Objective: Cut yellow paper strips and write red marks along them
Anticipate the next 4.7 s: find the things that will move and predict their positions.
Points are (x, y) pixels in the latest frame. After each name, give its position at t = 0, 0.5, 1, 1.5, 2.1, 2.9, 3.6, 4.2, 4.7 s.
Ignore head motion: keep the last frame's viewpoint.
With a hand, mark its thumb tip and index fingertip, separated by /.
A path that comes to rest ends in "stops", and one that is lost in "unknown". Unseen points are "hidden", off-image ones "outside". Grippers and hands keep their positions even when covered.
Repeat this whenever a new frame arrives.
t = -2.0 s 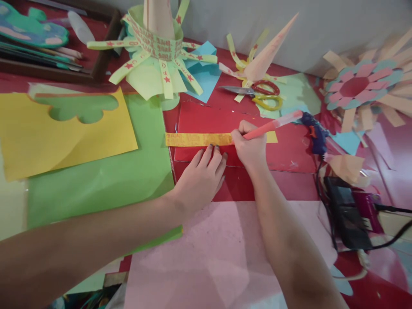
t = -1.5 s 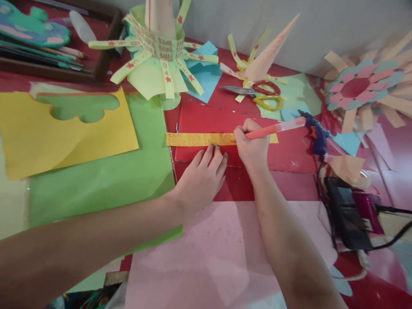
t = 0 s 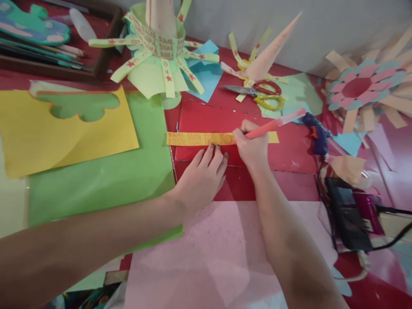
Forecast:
yellow paper strip with red marks: (222, 138) (222, 138) (222, 139) (214, 140) (214, 140) (207, 141) stops
red pen: (268, 126) (268, 125) (284, 128) (286, 129) (280, 128) (267, 138) (267, 136) (261, 133) (261, 132)
right hand: (238, 132)/(250, 139) (240, 132)/(251, 139) (248, 125)/(257, 137) (250, 121)/(258, 136) (245, 122)/(253, 136) (235, 120)/(239, 133) (237, 117)/(234, 133) (230, 124)/(239, 138) (231, 125)/(243, 138)

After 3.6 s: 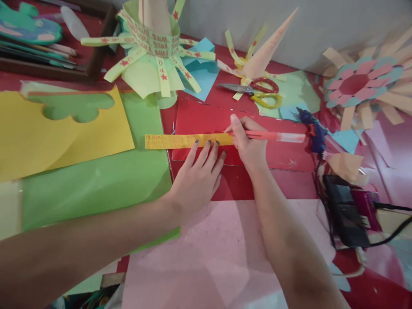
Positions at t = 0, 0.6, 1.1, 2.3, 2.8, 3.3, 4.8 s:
red pen: (264, 135) (258, 132) (258, 132) (257, 132) (260, 132) (269, 144) (255, 133)
right hand: (233, 117)/(231, 132) (226, 123)/(236, 137) (228, 125)/(240, 138) (229, 124)/(238, 137) (232, 122)/(241, 137) (244, 116)/(242, 128) (225, 124)/(235, 137)

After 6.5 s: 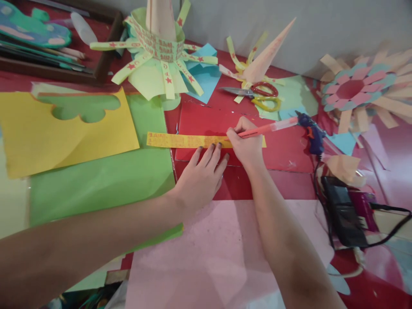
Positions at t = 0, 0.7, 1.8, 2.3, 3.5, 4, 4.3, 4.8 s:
red pen: (260, 130) (259, 131) (268, 127) (264, 129) (266, 130) (265, 130) (265, 130) (271, 129)
right hand: (230, 129)/(242, 137) (233, 128)/(244, 136) (238, 128)/(247, 134) (234, 128)/(245, 135) (236, 126)/(246, 136) (235, 128)/(246, 137) (236, 128)/(249, 136) (240, 123)/(248, 134)

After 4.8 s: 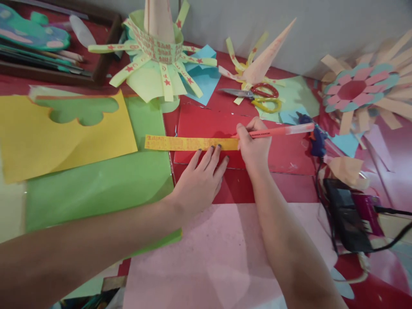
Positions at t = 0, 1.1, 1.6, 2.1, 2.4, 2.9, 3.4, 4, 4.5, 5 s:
red pen: (272, 131) (255, 136) (255, 134) (256, 137) (262, 135) (258, 138) (257, 138) (261, 136) (264, 135) (261, 132)
right hand: (240, 125)/(248, 136) (223, 131)/(236, 143) (225, 132)/(237, 142) (224, 133)/(236, 143) (231, 130)/(241, 141) (227, 130)/(238, 143) (227, 131)/(239, 142) (228, 131)/(239, 142) (232, 129)/(244, 140) (230, 133)/(242, 141)

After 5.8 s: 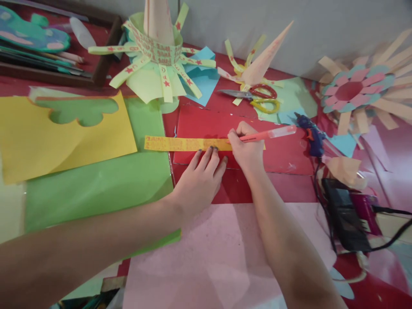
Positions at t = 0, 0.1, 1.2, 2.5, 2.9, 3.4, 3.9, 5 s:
red pen: (260, 135) (261, 134) (267, 132) (268, 139) (269, 137) (268, 140) (264, 141) (263, 142)

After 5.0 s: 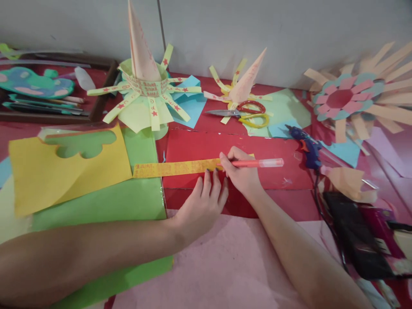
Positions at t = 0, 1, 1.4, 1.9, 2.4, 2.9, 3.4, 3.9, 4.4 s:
red pen: (251, 163) (256, 161) (261, 164) (251, 158) (246, 168) (242, 165) (243, 164) (244, 162) (250, 159)
right hand: (221, 153)/(232, 167) (225, 149)/(234, 163) (232, 148)/(238, 163) (220, 146)/(227, 162) (213, 155)/(226, 168) (211, 156)/(224, 169) (213, 157)/(226, 169) (213, 157)/(226, 168) (221, 151)/(229, 165)

